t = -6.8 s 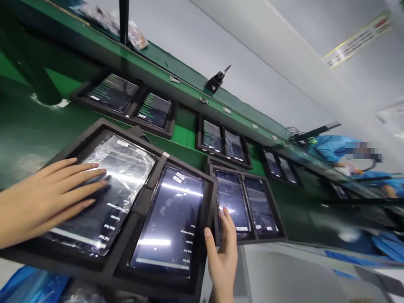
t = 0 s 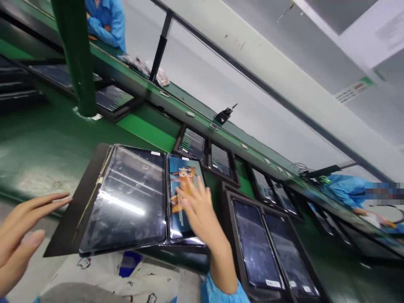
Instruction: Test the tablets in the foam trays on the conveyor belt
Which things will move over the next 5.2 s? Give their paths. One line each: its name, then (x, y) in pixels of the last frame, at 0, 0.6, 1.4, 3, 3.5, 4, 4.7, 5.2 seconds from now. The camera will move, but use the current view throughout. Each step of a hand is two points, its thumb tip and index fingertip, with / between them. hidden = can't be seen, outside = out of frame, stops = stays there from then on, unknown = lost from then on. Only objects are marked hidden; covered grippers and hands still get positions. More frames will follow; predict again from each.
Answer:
black foam tray loaded with tablets: (129, 206) (142, 210) (149, 217) (136, 214) stops
right hand: (189, 199)/(182, 190) (199, 241)/(217, 232) (197, 241)/(213, 232) unknown

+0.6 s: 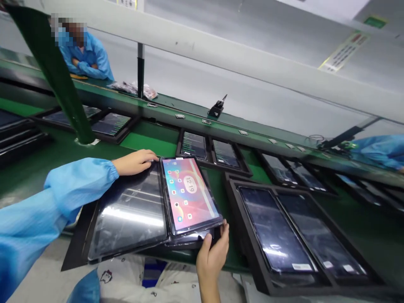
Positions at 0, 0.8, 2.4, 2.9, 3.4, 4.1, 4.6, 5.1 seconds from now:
black foam tray loaded with tablets: (145, 215) (150, 218) (133, 215) stops
tablet in clear film: (129, 210) (128, 211) (125, 205) (125, 205) (125, 205) (125, 205) (125, 205) (115, 200)
left hand: (152, 163)/(158, 161) (151, 168)/(156, 165) (105, 248)/(98, 236) (85, 254)/(82, 230) (94, 247)/(97, 220) unknown

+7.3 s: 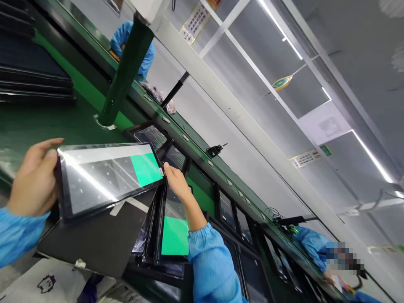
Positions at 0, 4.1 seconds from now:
tablet in clear film: (109, 177) outside
left hand: (61, 151)/(61, 138) outside/(12, 272)
right hand: (165, 163)/(163, 178) outside

